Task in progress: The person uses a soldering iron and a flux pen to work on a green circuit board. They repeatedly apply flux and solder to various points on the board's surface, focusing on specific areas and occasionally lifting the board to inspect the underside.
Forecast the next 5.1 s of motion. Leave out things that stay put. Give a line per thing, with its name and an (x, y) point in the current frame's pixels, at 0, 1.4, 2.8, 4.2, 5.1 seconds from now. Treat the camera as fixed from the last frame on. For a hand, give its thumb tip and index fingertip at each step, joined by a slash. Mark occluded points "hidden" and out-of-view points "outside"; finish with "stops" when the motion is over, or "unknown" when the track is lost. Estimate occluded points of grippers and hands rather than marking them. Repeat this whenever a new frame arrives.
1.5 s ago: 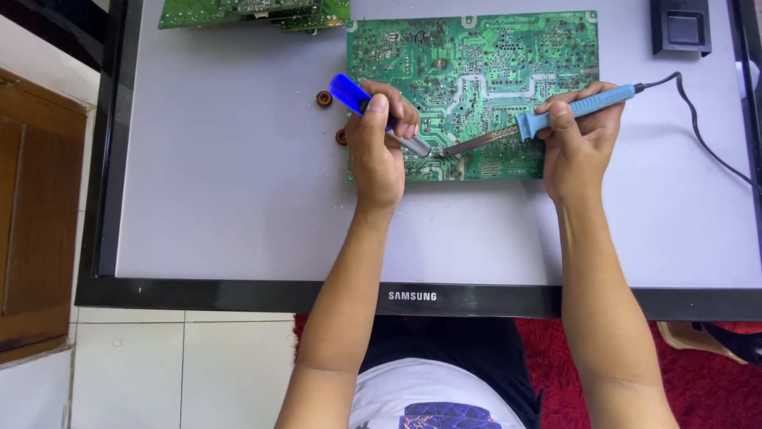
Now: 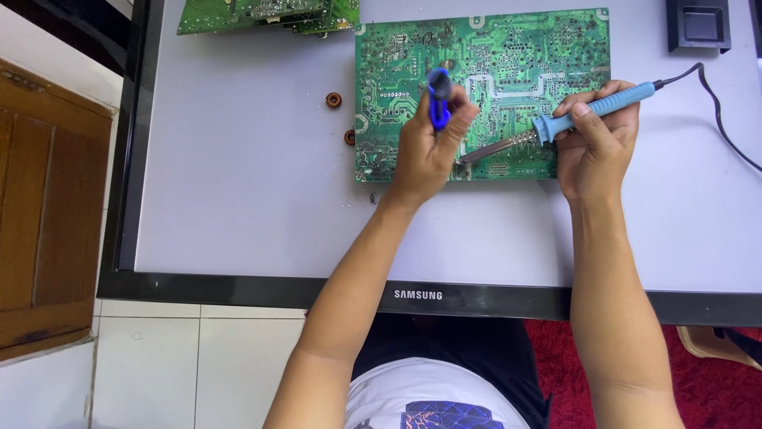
light blue soldering iron: (556, 125) (550, 129) (549, 114) (530, 106) (495, 103)
blue and silver desoldering pump: (442, 117) (328, 111) (347, 103) (364, 116) (366, 116)
left hand: (470, 113)/(473, 114) (329, 96)/(347, 96) (329, 83)/(351, 96) (350, 95)/(370, 109) (357, 94)/(369, 95)
right hand: (576, 107)/(604, 97) (573, 137)/(593, 98) (578, 91)/(597, 87) (527, 93)/(579, 75) (484, 96)/(527, 67)

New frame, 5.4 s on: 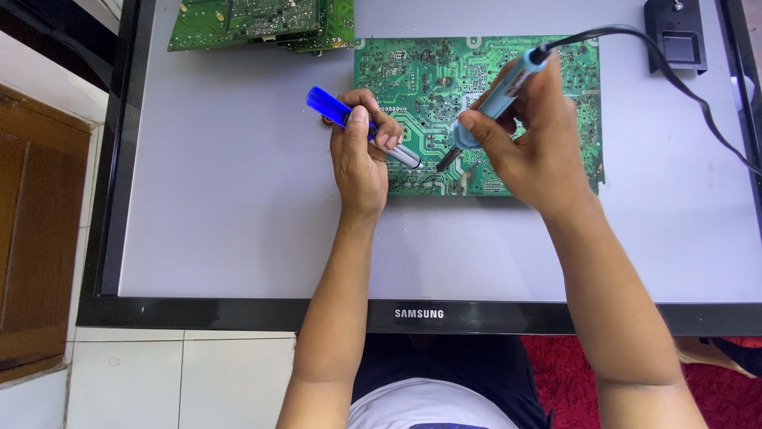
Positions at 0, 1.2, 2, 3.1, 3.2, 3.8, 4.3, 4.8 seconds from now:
light blue soldering iron: (479, 120) (515, 124) (570, 137) (594, 132) (605, 131) (574, 130) (535, 140) (507, 158)
blue and silver desoldering pump: (370, 132) (384, 138) (398, 132) (432, 128) (427, 126) (288, 123) (331, 155) (331, 158)
left hand: (361, 110)/(376, 115) (377, 117)/(392, 117) (397, 112)/(412, 113) (457, 130)/(457, 110) (466, 127)/(449, 103) (289, 95)/(275, 89) (353, 128)/(352, 125) (354, 138)/(350, 130)
right hand: (461, 114)/(505, 86) (515, 111)/(550, 89) (589, 118)/(624, 116) (619, 112)/(647, 112) (633, 113)/(657, 115) (602, 112)/(607, 118) (514, 182)/(508, 177) (496, 185)/(497, 182)

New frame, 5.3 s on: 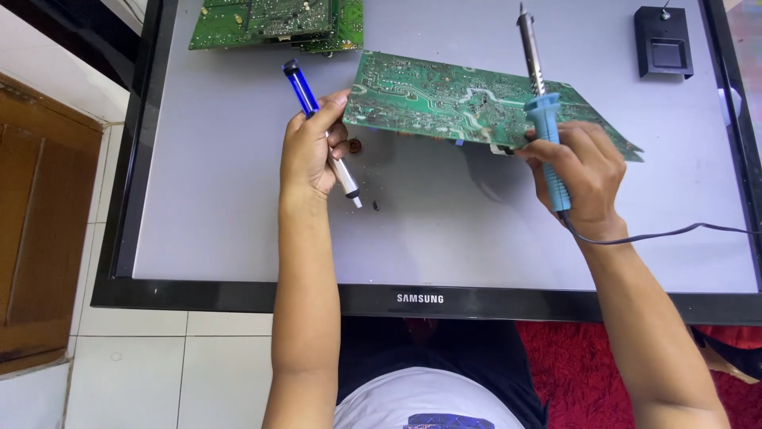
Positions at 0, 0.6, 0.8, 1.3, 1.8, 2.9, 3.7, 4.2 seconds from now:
light blue soldering iron: (545, 119) (561, 73) (562, 69) (558, 65) (560, 67) (529, 151) (536, 146) (520, 160)
blue and silver desoldering pump: (323, 132) (411, 154) (423, 143) (425, 133) (422, 133) (406, 197) (350, 208) (331, 163)
large green circuit board: (482, 105) (491, 88) (496, 85) (497, 83) (497, 85) (478, 121) stops
left hand: (344, 99)/(347, 97) (435, 123)/(421, 109) (450, 111)/(430, 96) (449, 98)/(448, 103) (452, 96)/(440, 97) (390, 158)/(422, 169) (333, 165)/(349, 169) (353, 133)/(350, 121)
right hand: (525, 144)/(523, 149) (537, 98)/(541, 110) (544, 91)/(543, 102) (542, 89)/(538, 99) (540, 91)/(540, 100) (514, 172)/(511, 179) (518, 166)/(514, 174) (510, 182)/(508, 184)

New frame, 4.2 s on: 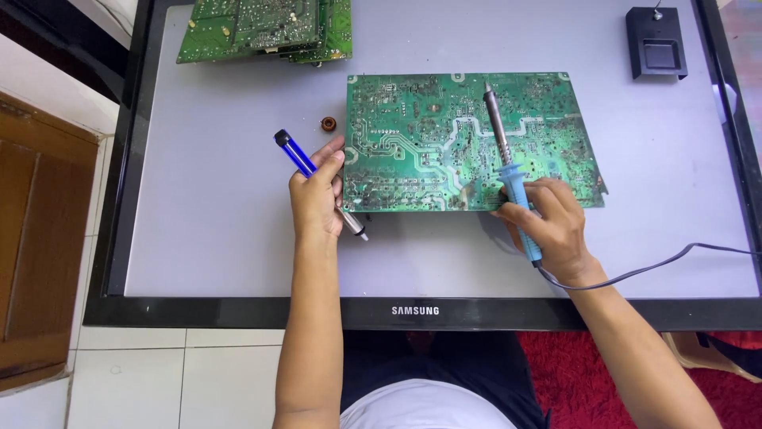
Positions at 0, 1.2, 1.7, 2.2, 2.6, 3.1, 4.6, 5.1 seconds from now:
light blue soldering iron: (513, 184) (531, 139) (512, 137) (492, 125) (438, 108) (430, 94) (436, 110) (483, 103)
blue and silver desoldering pump: (321, 187) (250, 149) (257, 146) (278, 156) (287, 158) stops
large green circuit board: (467, 142) (449, 128) stops
left hand: (342, 157)/(340, 143) (241, 111)/(249, 114) (236, 125)/(253, 113) (230, 154)/(289, 137) (244, 148)/(302, 157) stops
right hand: (503, 206)/(502, 208) (561, 127)/(551, 129) (530, 117)/(523, 128) (491, 114)/(500, 112) (424, 83)/(446, 77) (415, 52)/(442, 67) (441, 104)/(432, 89) (479, 81)/(499, 64)

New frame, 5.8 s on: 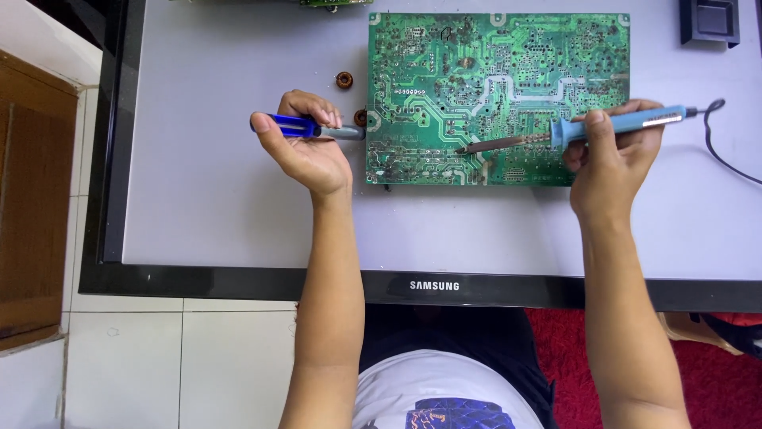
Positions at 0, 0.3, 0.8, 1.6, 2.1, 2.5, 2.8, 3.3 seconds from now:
light blue soldering iron: (574, 131) (581, 148) (585, 122) (517, 115) (512, 117) (507, 127) (519, 115) (553, 81)
blue and silver desoldering pump: (312, 127) (298, 135) (297, 126) (322, 129) (324, 126) (325, 117) (327, 113) (322, 118)
left hand: (255, 118)/(323, 126) (232, 135)/(301, 130) (238, 111)/(305, 122) (282, 106)/(331, 124) (285, 100)/(335, 123) (309, 94)/(338, 105) (330, 92)/(347, 77) (320, 103)/(343, 98)
right hand: (596, 109)/(620, 117) (610, 127)/(629, 143) (619, 94)/(640, 106) (510, 108)/(522, 104) (503, 114)/(508, 109) (495, 125)/(503, 116) (505, 108)/(519, 100) (551, 65)/(615, 21)

